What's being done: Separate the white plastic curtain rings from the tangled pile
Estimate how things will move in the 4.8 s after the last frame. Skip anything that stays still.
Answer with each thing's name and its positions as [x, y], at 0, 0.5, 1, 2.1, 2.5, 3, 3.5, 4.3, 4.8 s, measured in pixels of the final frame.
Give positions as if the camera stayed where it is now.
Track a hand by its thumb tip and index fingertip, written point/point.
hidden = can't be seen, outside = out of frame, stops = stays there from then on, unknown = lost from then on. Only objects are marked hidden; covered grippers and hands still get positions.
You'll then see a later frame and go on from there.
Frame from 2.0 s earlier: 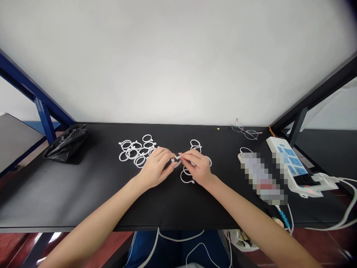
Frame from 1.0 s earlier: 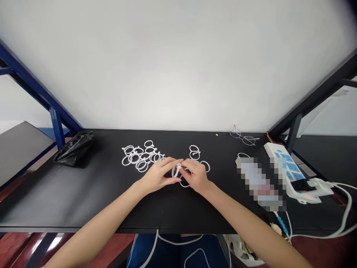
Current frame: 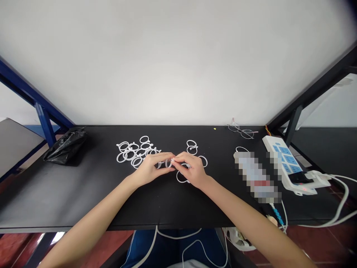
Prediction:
white plastic curtain ring: [191, 144] [191, 144] [191, 144] [188, 144] [194, 147] [196, 145] [177, 158] [171, 170] [168, 171]
left hand: [174, 169]/[177, 160] [175, 169]/[177, 161] [162, 153]/[160, 146] [162, 153]/[160, 147] [162, 153]/[160, 148] [162, 153]/[160, 148] [173, 171]/[169, 145] [178, 173]/[179, 160] [176, 174]/[175, 166]
right hand: [175, 162]/[172, 163] [175, 162]/[172, 164] [187, 151]/[186, 145] [189, 147]/[188, 146] [193, 140]/[195, 146] [195, 140]/[198, 148] [178, 153]/[185, 163] [171, 166]/[181, 177] [174, 166]/[180, 177]

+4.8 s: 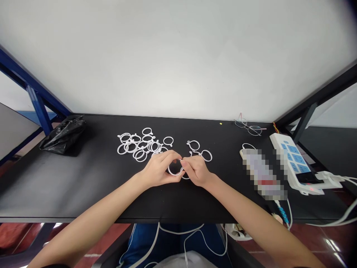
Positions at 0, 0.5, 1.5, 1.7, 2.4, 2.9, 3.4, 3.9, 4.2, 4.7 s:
white plastic curtain ring: [176, 167] [173, 170] [168, 170] [168, 169] [169, 170] [170, 170] hidden hidden hidden hidden
left hand: [183, 169]/[182, 161] [180, 169]/[178, 166] [172, 164]/[171, 172] [172, 163]/[172, 172] [172, 164]/[171, 172] [173, 163]/[171, 172] [170, 148]/[165, 142] [169, 149]/[167, 139] [169, 147]/[167, 139] [177, 158]/[177, 147]
right hand: [182, 162]/[187, 173] [181, 164]/[188, 175] [176, 166]/[181, 175] [176, 165]/[182, 174] [178, 164]/[181, 174] [178, 163]/[181, 174] [201, 137]/[199, 141] [189, 148]/[187, 147] [189, 146]/[185, 144] [191, 146]/[190, 148]

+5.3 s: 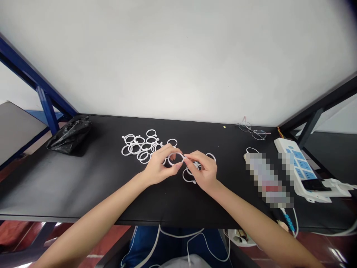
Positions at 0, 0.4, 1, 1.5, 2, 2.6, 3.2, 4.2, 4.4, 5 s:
white plastic curtain ring: [192, 169] [192, 169] [192, 169] [192, 169] [192, 169] [191, 170] [191, 170] [190, 170] [189, 167] [188, 162]
white plastic curtain ring: [202, 172] [202, 172] [202, 172] [202, 172] [202, 172] [202, 172] [202, 172] [202, 172] [199, 174] [195, 161]
left hand: [181, 162]/[182, 156] [181, 164]/[180, 157] [182, 164]/[180, 162] [181, 165]/[180, 164] [173, 157]/[172, 147] [170, 152]/[168, 141] [171, 153]/[170, 145] [180, 171]/[188, 173] [183, 170]/[186, 170] [185, 171]/[182, 172]
right hand: [187, 160]/[184, 158] [187, 161]/[187, 167] [186, 166]/[187, 172] [185, 166]/[188, 173] [197, 151]/[197, 154] [194, 164]/[190, 165] [192, 166]/[190, 166] [193, 164]/[190, 164] [193, 162]/[189, 162] [191, 162]/[190, 160]

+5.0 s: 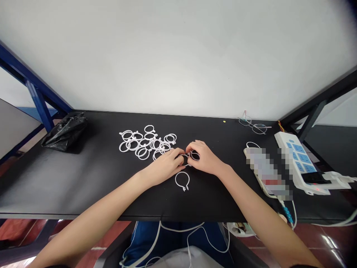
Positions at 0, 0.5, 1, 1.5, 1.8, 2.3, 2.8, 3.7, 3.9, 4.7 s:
white plastic curtain ring: [187, 157] [187, 154] [187, 150] [185, 152] [185, 152] [184, 152] [181, 154] [173, 150] [174, 153] [171, 157]
left hand: [185, 166]/[181, 167] [182, 160]/[179, 163] [182, 159]/[180, 163] [181, 159]/[181, 162] [181, 159]/[181, 162] [182, 157]/[181, 161] [180, 151]/[180, 156] [174, 140]/[181, 146] [176, 142]/[183, 148] [182, 159]/[177, 155]
right hand: [190, 157]/[189, 156] [192, 153]/[188, 153] [191, 145]/[188, 146] [188, 150]/[186, 137] [189, 148]/[186, 149] [190, 149]/[180, 148] [193, 151]/[181, 153] [189, 153]/[184, 146] [185, 156]/[181, 152] [180, 161]/[181, 161]

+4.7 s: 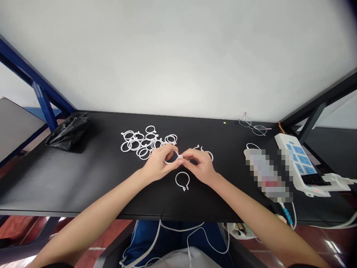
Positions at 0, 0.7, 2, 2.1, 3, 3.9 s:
white plastic curtain ring: [182, 179] [182, 179] [183, 178] [183, 175] [179, 166] [183, 155]
left hand: [182, 159]/[177, 156] [172, 158]/[178, 164] [171, 144]/[161, 139] [170, 146]/[161, 140] [169, 142]/[166, 134] [183, 160]/[188, 146]
right hand: [180, 161]/[181, 162] [180, 167]/[185, 175] [176, 175]/[180, 171] [177, 170]/[180, 170] [180, 159]/[181, 162] [187, 150]/[186, 150]

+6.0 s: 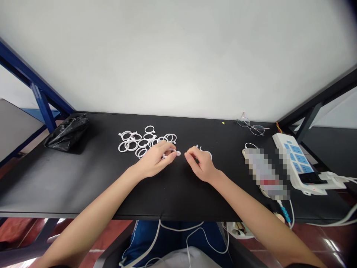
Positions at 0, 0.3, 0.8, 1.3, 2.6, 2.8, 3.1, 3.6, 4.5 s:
white plastic curtain ring: hidden [193, 158] [190, 157] [189, 159] [182, 157] [180, 154] [177, 154] [175, 154] [170, 160]
left hand: [176, 152]/[176, 154] [175, 155]/[172, 146] [171, 155]/[170, 146] [171, 155]/[170, 145] [183, 164]/[184, 153] [183, 162]/[185, 149] [182, 161]/[182, 150] [180, 163]/[180, 150] [174, 150]/[175, 160]
right hand: [186, 155]/[189, 160] [190, 154]/[187, 151] [191, 157]/[186, 156] [188, 154]/[185, 153] [184, 158]/[182, 156] [186, 155]/[183, 155] [186, 154]/[185, 156] [185, 157]/[187, 162] [178, 164]/[184, 171]

